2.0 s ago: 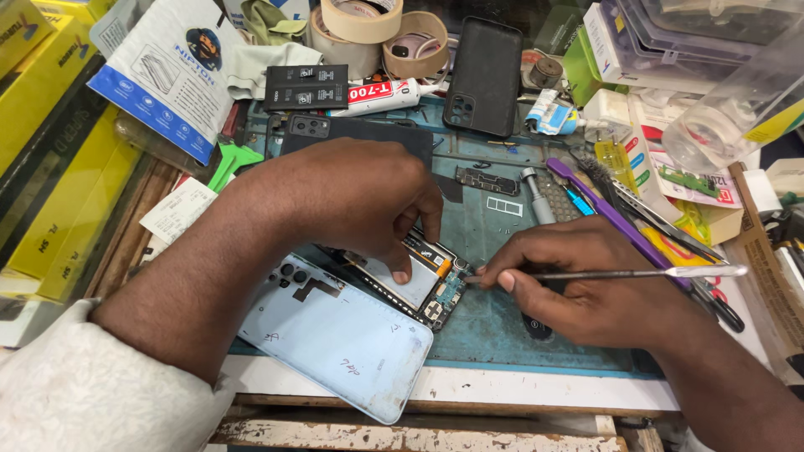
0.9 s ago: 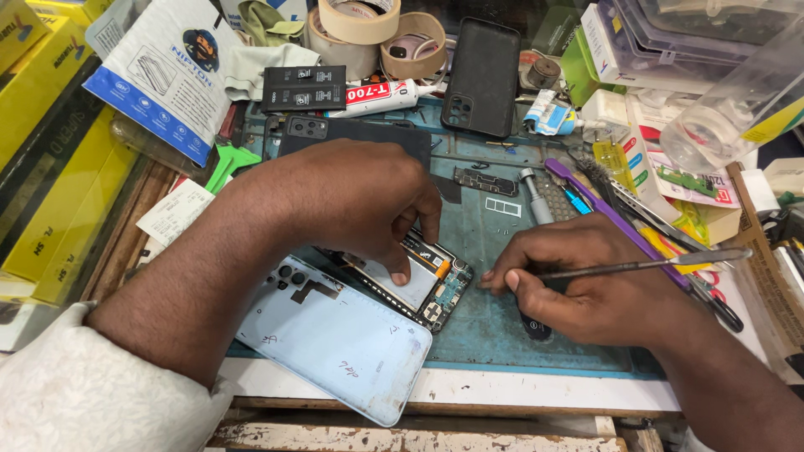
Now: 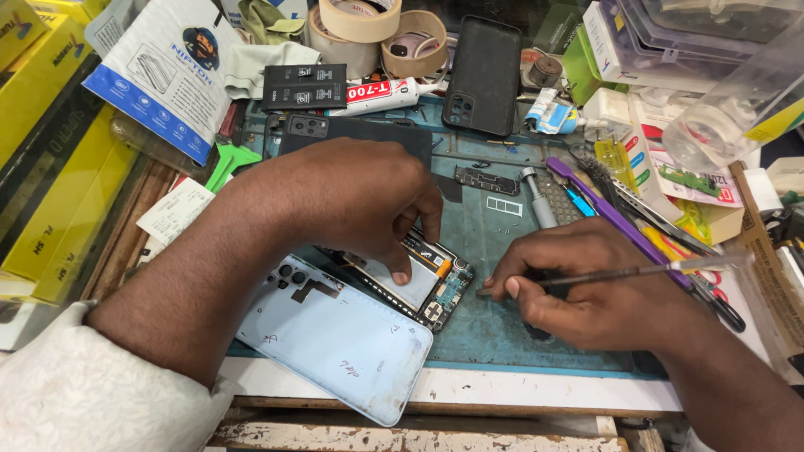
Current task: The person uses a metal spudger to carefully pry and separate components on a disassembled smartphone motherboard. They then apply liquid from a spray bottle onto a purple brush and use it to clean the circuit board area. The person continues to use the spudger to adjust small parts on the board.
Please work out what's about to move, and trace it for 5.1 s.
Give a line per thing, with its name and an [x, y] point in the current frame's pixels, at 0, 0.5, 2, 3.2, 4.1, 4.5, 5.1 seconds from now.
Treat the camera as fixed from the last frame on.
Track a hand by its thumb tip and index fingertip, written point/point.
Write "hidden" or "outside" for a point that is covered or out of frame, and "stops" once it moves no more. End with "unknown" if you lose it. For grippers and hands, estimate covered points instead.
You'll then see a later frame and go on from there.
metal spudger: [613, 275] [607, 275] [611, 282] [601, 289] [601, 300] [594, 300] [598, 294]
right hand: [507, 291]/[500, 290] [505, 288]/[491, 285] [504, 301]/[491, 302] [502, 307]/[485, 304] [497, 320]/[482, 315] [499, 316]/[479, 307] [496, 312]/[476, 300]

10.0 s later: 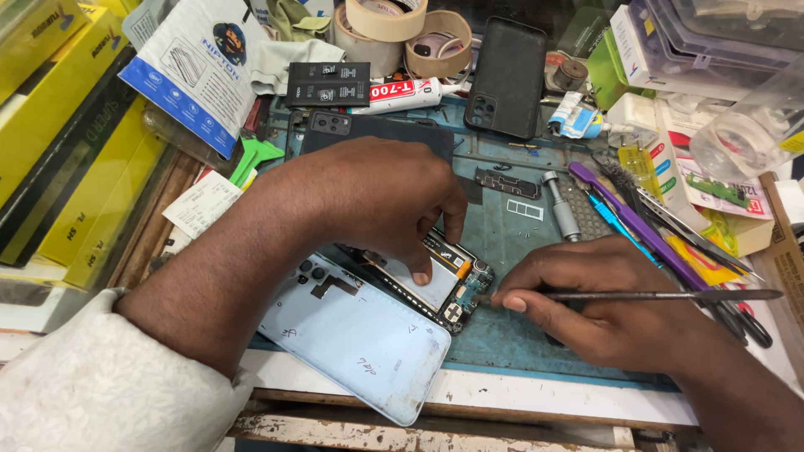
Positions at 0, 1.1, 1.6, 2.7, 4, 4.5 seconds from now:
metal spudger: [628, 295] [625, 297] [631, 293] [629, 294] [648, 280] [632, 282]
right hand: [512, 307]/[500, 300] [517, 309]/[501, 300] [525, 300]/[519, 300] [518, 302]/[515, 298] [531, 281]/[527, 281] [523, 290]/[518, 285]

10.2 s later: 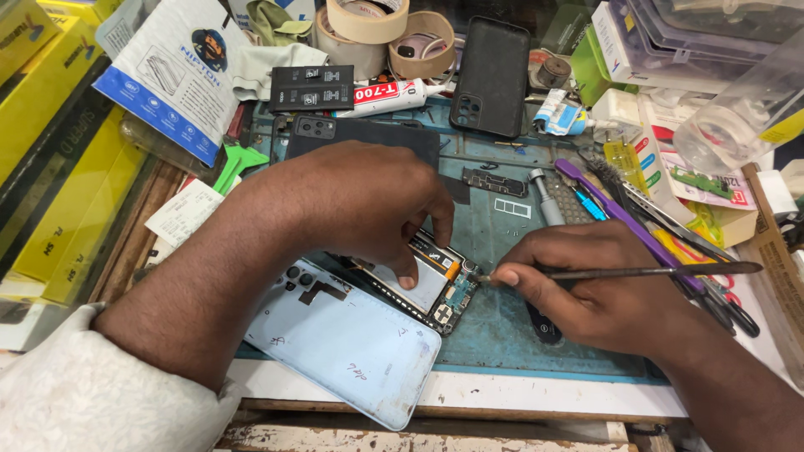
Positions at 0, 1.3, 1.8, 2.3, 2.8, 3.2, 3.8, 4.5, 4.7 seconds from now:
metal spudger: [618, 272] [635, 271] [619, 274] [683, 239] [613, 206] [582, 192] [689, 174] [712, 117] [663, 149]
left hand: [404, 292]/[431, 249] [405, 292]/[430, 247] [405, 292]/[433, 247] [403, 290]/[432, 248] [414, 273]/[439, 223] [388, 302]/[431, 235] [413, 307]/[444, 237] [466, 421]/[527, 334] outside/[595, 384]
right hand: [510, 281]/[506, 277] [517, 269]/[510, 269] [510, 282]/[506, 277] [644, 213]/[583, 243] [578, 190]/[574, 183] [553, 198]/[560, 204] [607, 194]/[575, 237] [650, 149]/[617, 195] [625, 162]/[597, 207]

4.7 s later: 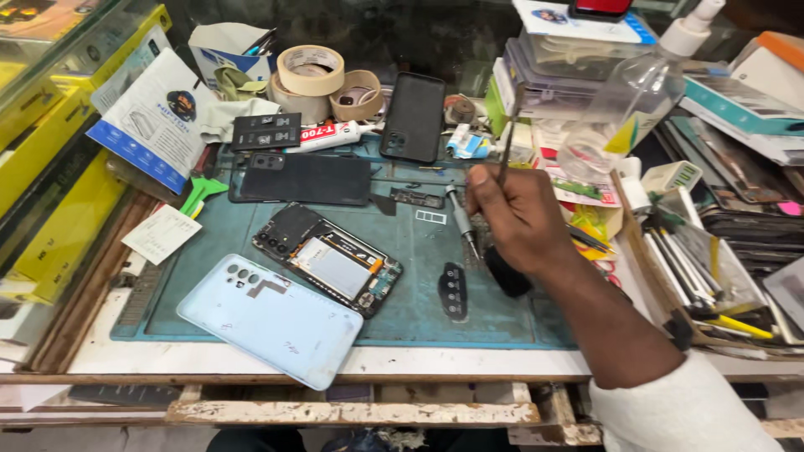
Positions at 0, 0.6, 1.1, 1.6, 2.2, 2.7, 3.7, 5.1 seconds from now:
metal spudger: [505, 161] [487, 172] [475, 244] [457, 274] [490, 308] [477, 315] [468, 315] [476, 310]
left hand: [334, 330]/[362, 266] [334, 448]/[333, 351] [360, 423]/[331, 344] [313, 377]/[292, 343] [366, 348]/[344, 273] [343, 292]/[337, 214] [354, 307]/[350, 254] [359, 313]/[363, 313]
right hand: [477, 171]/[475, 208] [459, 193]/[466, 226] [428, 256]/[412, 270] [408, 278]/[402, 265] [423, 314]/[427, 298] [412, 322]/[412, 309] [406, 326]/[409, 315] [413, 320]/[414, 303]

